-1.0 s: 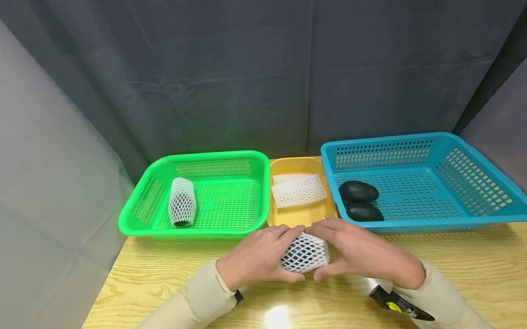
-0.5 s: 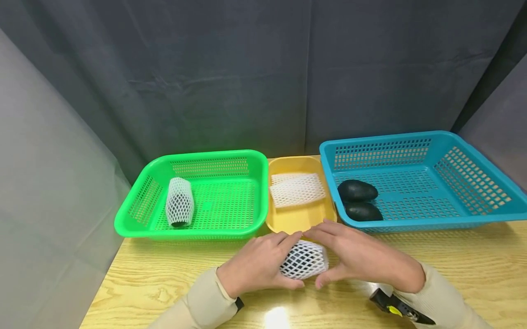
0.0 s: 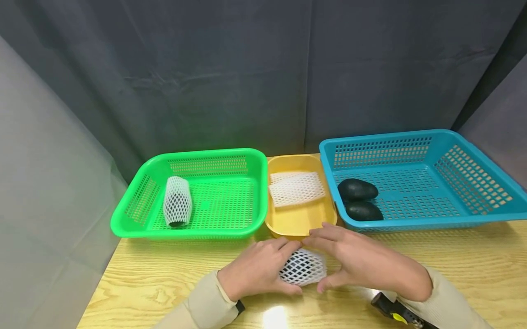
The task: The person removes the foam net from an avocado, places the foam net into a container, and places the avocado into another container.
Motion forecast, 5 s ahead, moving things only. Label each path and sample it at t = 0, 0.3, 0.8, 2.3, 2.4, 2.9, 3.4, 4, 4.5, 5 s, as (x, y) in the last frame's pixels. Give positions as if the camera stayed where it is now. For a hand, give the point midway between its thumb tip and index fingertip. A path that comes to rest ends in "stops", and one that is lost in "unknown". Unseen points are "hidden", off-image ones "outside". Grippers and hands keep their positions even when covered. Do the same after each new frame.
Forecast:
white foam net: (301, 268) (299, 267) (298, 264) (293, 263) stops
left hand: (309, 263) (308, 263) (305, 264) (299, 268) (298, 269) (299, 268) (299, 266) (301, 265) (303, 264) (299, 267)
right hand: (316, 264) (314, 265) (313, 263) (316, 262) (314, 260) (308, 259) stops

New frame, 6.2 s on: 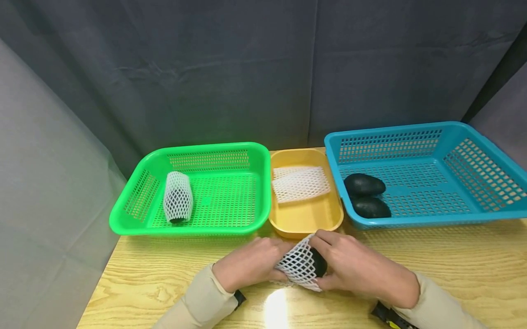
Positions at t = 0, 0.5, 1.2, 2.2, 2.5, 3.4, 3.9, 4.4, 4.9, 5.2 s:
dark avocado: (306, 262) (304, 263) (308, 263) (318, 265) (324, 266) stops
white foam net: (298, 263) (299, 264) (299, 263) (302, 264) (300, 263) (295, 260) (292, 258) (288, 252) stops
left hand: (300, 267) (311, 262) (304, 262) (306, 263) (302, 255) (287, 250) (287, 247) (282, 239) stops
right hand: (318, 262) (316, 263) (318, 262) (325, 265) (328, 264) stops

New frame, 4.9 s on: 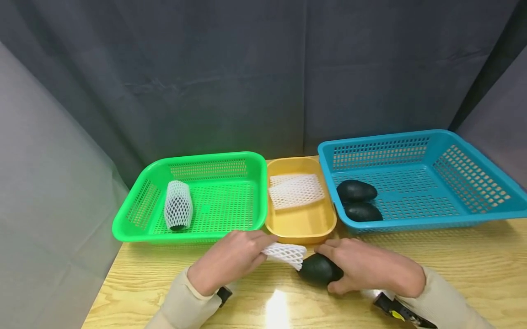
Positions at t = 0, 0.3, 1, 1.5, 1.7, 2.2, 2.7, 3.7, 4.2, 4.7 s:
white foam net: (284, 253) (287, 255) (292, 247) (297, 227) (300, 217) (307, 203) (308, 196) (308, 190) (306, 184) (305, 189)
left hand: (278, 242) (281, 243) (285, 239) (291, 222) (293, 213) (300, 200) (303, 194) (304, 188) (302, 183) (304, 191)

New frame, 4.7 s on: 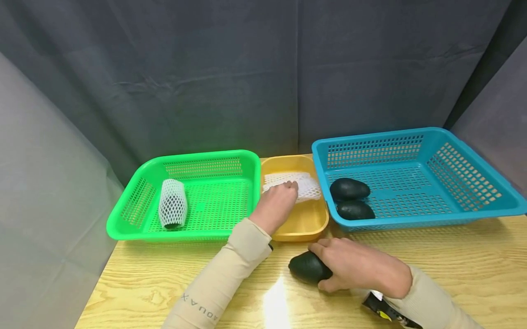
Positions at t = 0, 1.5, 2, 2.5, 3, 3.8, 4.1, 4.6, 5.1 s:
white foam net: (298, 187) (300, 200) (301, 205) (299, 206) (298, 207) (289, 203) stops
left hand: (298, 189) (305, 201) (304, 202) (305, 200) (306, 204) (308, 217) (305, 222) (307, 233) (311, 247)

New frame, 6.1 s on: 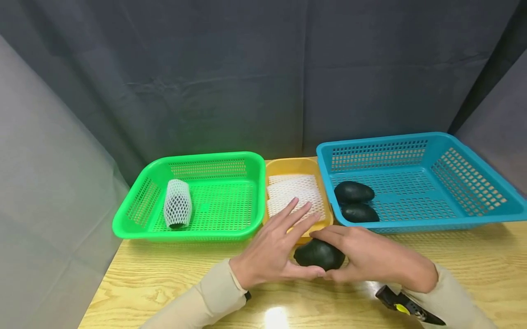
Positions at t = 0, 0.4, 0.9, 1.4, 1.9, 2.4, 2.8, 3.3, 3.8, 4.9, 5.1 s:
dark avocado: (320, 256) (328, 246) (335, 236) (349, 219) (358, 205) (369, 196) (376, 192) (383, 195) (387, 199) (385, 204) (386, 206)
left hand: (326, 243) (332, 237) (341, 229) (345, 225) (348, 214) (350, 210) (351, 206) stops
right hand: (323, 253) (332, 244) (341, 236) (352, 218) (361, 206) (371, 193) (377, 189) (385, 194) (387, 200) stops

